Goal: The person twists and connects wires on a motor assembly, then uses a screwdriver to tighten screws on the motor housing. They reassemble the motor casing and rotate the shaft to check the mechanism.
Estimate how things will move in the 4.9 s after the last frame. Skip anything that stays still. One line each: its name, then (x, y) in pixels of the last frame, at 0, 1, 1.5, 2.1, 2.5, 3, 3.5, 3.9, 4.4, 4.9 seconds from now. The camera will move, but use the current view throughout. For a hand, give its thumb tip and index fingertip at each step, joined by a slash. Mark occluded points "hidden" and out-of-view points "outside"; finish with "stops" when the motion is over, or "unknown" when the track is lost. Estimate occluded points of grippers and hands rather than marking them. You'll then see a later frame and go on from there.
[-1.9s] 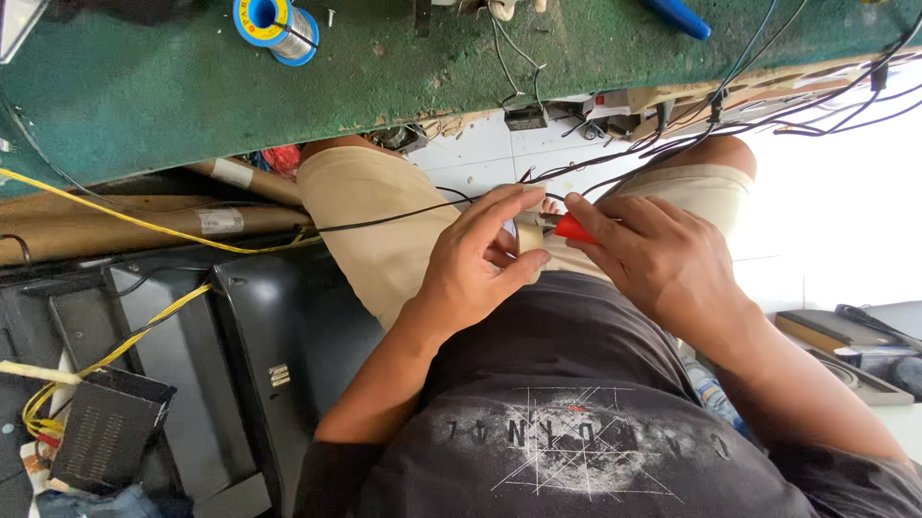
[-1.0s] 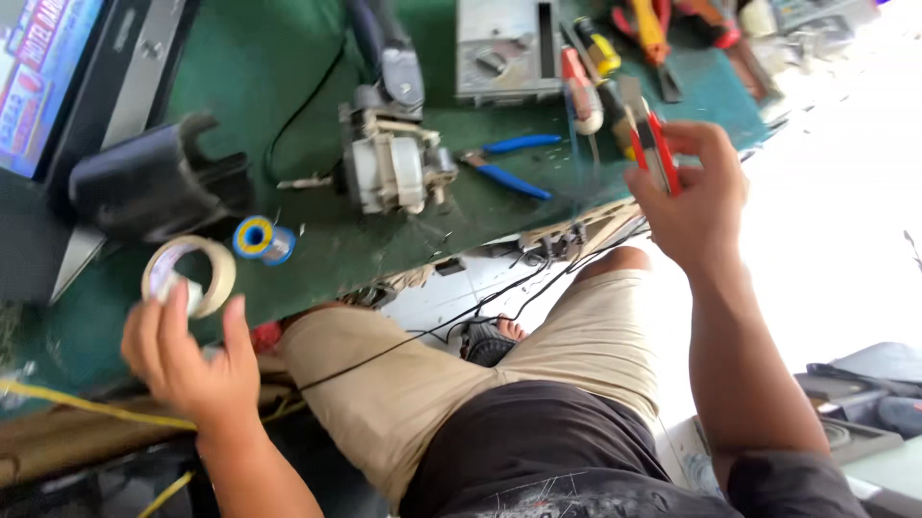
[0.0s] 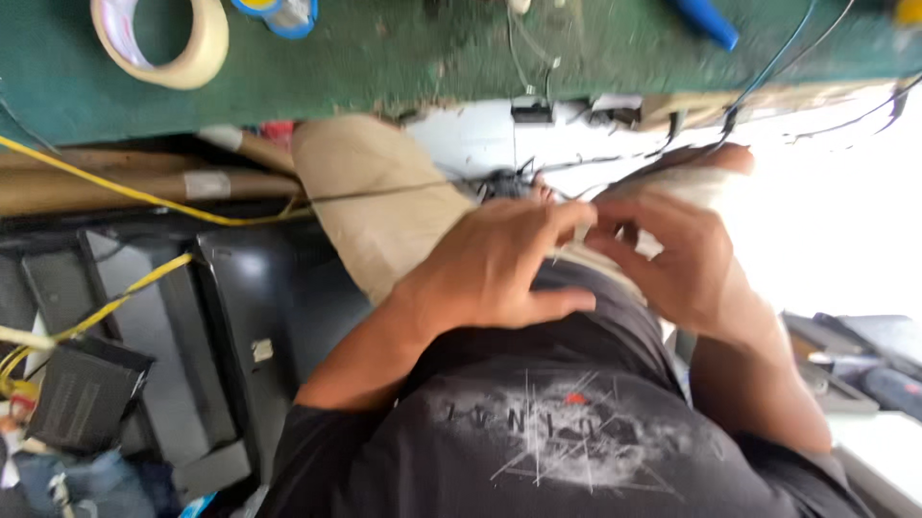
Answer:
strip of masking tape: hidden (539, 222) (563, 155) (535, 136) (552, 142) (565, 132) (553, 123) (557, 122) (555, 111) hidden
left hand: (592, 311)/(589, 219) (481, 189)/(486, 189) (500, 186)/(490, 172) (496, 190)/(488, 179) (500, 188)/(494, 180) (494, 190)/(490, 182) (488, 183)/(489, 180) (485, 185)/(477, 176) (486, 177)/(472, 150) (475, 164)/(471, 156)
right hand: (586, 253)/(588, 220) (534, 235)/(526, 228) (534, 180)/(552, 148) (491, 166)/(522, 133) (499, 155)/(536, 137) (508, 150)/(543, 136) (483, 163)/(534, 139) (485, 155)/(543, 137) (479, 161)/(543, 113) (561, 190)/(538, 178)

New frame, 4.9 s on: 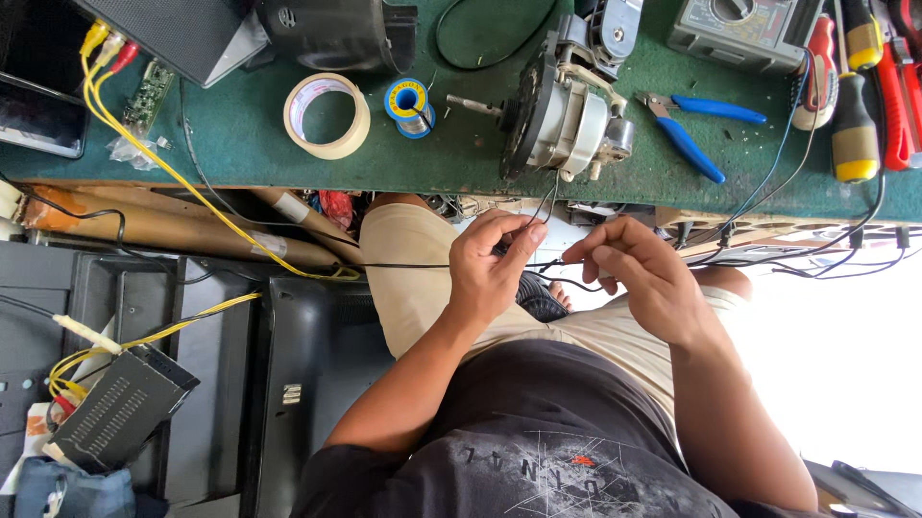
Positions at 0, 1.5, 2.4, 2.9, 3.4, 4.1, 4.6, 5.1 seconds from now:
strip of masking tape: hidden hidden hidden (582, 267) (593, 234) (559, 222) (550, 214) hidden
left hand: (542, 234)/(539, 229) (573, 281)/(569, 259) (567, 195)/(563, 193) (565, 272)/(562, 267) (541, 254)/(525, 221) (542, 254)/(522, 249) (533, 255)/(520, 253) (523, 253)/(530, 235)
right hand: (602, 263)/(584, 253) (586, 282)/(605, 187) unknown

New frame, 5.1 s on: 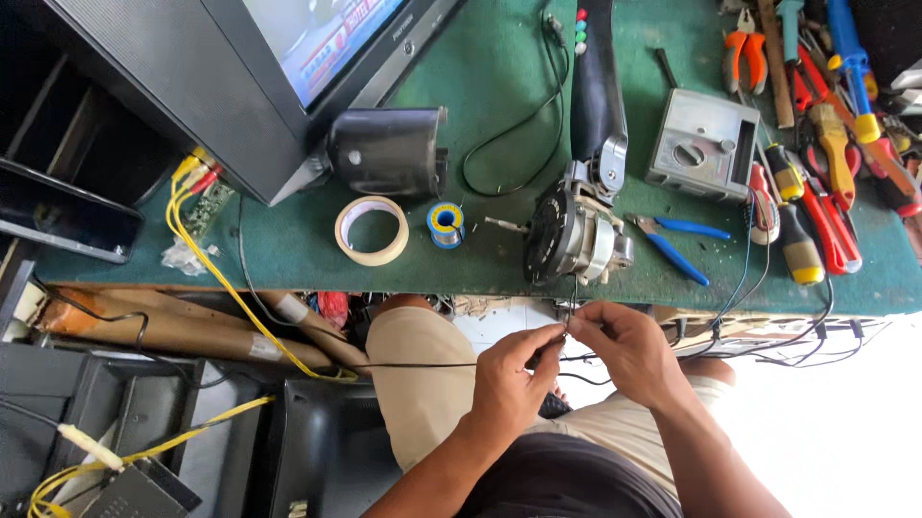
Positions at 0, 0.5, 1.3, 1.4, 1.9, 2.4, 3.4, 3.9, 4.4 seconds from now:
strip of masking tape: hidden hidden (584, 312) (597, 307) (606, 307) (601, 304) (598, 316) (591, 310) (602, 305)
small black capacitor with wires: hidden hidden (565, 354) (569, 353) (581, 350) (593, 348) hidden hidden hidden
left hand: (557, 351)/(563, 334) (560, 352)/(568, 331) (577, 326)/(574, 323) (581, 325)/(576, 319) (595, 328)/(589, 317) (580, 326)/(564, 327) (577, 330)/(573, 322) (571, 335)/(575, 320) (586, 336)/(581, 322)
right hand: (574, 328)/(577, 345) (573, 335)/(577, 324) (587, 325)/(586, 313) (593, 320)/(594, 301) (610, 316)/(608, 312) (605, 308)/(596, 313) (594, 324)/(594, 319) (570, 326)/(580, 309) (589, 317)/(589, 317)

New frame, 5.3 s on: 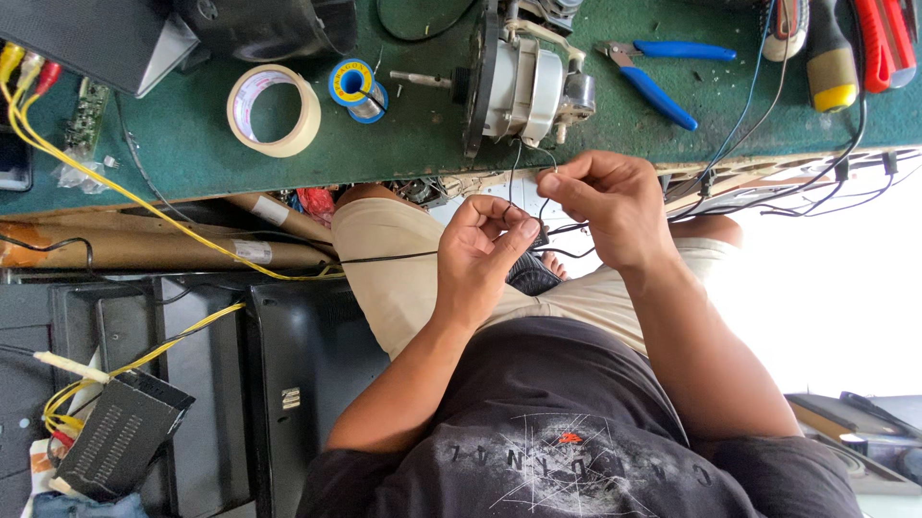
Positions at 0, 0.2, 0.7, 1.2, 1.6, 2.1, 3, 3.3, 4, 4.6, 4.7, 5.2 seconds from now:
beige masking tape roll: (274, 111) (274, 111) (274, 111) (274, 111) (274, 111) (274, 111) (518, 243) (521, 251) (533, 296) (479, 290) (478, 286) (478, 276)
red utility knife: (883, 36) (883, 36) (883, 36) (883, 36) (883, 36) (883, 36) (883, 36) (883, 36) (883, 36) outside outside (838, 119)
strip of masking tape: hidden hidden hidden hidden hidden hidden hidden hidden (566, 258) (485, 251) (482, 248) (479, 232)
small black capacitor with wires: (537, 235) (529, 235) (542, 238) (539, 239) (532, 237) (542, 203) (534, 193) stops
left hand: (533, 228)/(511, 224) (521, 219)/(515, 219) (521, 221)/(524, 212) (519, 222)/(523, 209) (520, 219)/(519, 205) (326, 142)/(291, 109) (519, 295)/(523, 272) (524, 301)/(530, 276) (552, 290)/(558, 280) (495, 289)/(489, 250) (495, 289)/(484, 249) (498, 286)/(482, 233)
right hand: (544, 187)/(549, 186) (541, 180)/(539, 187) (544, 181)/(535, 192) (539, 199)/(545, 203) (548, 199)/(552, 203) (555, 188)/(548, 184) (548, 271)/(554, 240) (554, 261)/(561, 258) (574, 243)/(584, 243) (881, 31)/(921, 2) (892, 19)/outside (875, 129)/(844, 108)

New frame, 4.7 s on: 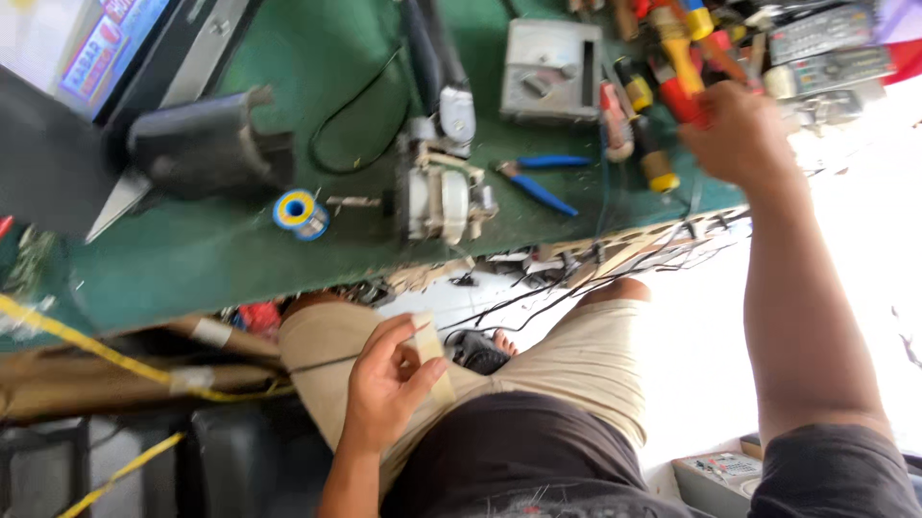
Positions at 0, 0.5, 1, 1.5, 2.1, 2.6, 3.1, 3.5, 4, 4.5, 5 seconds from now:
beige masking tape roll: (426, 368) (425, 358) (423, 354) (433, 355) (235, 220) (251, 245) stops
red utility knife: (686, 107) (657, 205) (503, 331) (493, 328) (694, 107) (676, 127) stops
strip of masking tape: (425, 332) (419, 318) (416, 315) (434, 327) (237, 181) (461, 377) (498, 346) (525, 323) (505, 302) (498, 313) (502, 314)
small black capacitor with wires: (462, 281) (462, 281) (462, 281) (462, 281) (462, 281) (462, 281) (462, 281) (462, 281) (471, 319) stops
left hand: (441, 368)/(427, 333) (441, 364)/(423, 318) (442, 357)/(423, 308) (453, 359)/(439, 314) (262, 239)/(236, 198) (485, 435)/(464, 365) (502, 407)/(488, 352) (464, 297)/(449, 280) (455, 306)/(443, 293) (448, 300)/(437, 286) (440, 299)/(446, 293)
right hand: (688, 135)/(703, 108) (683, 209)/(663, 196) (513, 350)/(505, 317) (503, 343)/(497, 316) (696, 141)/(711, 111) (528, 370)/(507, 308) (507, 361)/(493, 339) (516, 335)/(514, 323) (490, 314)/(498, 298) (476, 322)/(492, 310) (485, 323)/(500, 308)

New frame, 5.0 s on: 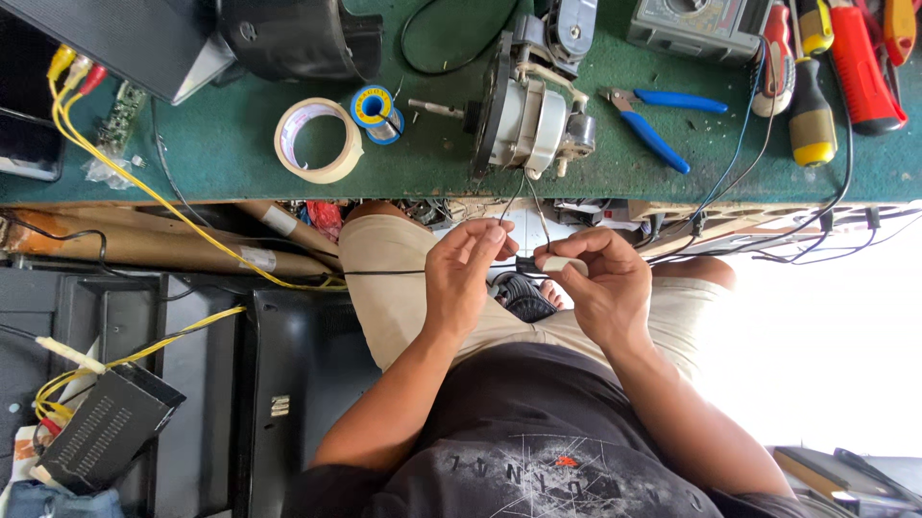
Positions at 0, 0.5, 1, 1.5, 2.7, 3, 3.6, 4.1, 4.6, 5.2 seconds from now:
strip of masking tape: (565, 266) (559, 267) (556, 263) (560, 248) (526, 232) (524, 230) (523, 228) (504, 228) (493, 222) (504, 218)
small black capacitor with wires: (529, 265) (520, 262) (517, 268) (501, 275) stops
left hand: (502, 236)/(509, 232) (500, 226)/(509, 222) (507, 231)/(511, 226) (491, 231)/(500, 228) (502, 249)/(495, 242) (495, 250)/(488, 241) (494, 250)/(494, 231) (492, 249)/(494, 235) (493, 251)/(494, 236) (525, 277)/(511, 262)
right hand: (544, 271)/(564, 259) (540, 274)/(557, 263) (533, 274)/(550, 257) (543, 258)/(554, 238) (507, 238)/(520, 237) (505, 234)/(517, 234) (508, 234)/(517, 233) (509, 237)/(536, 226) (507, 233)/(502, 239) (515, 223)/(508, 236)

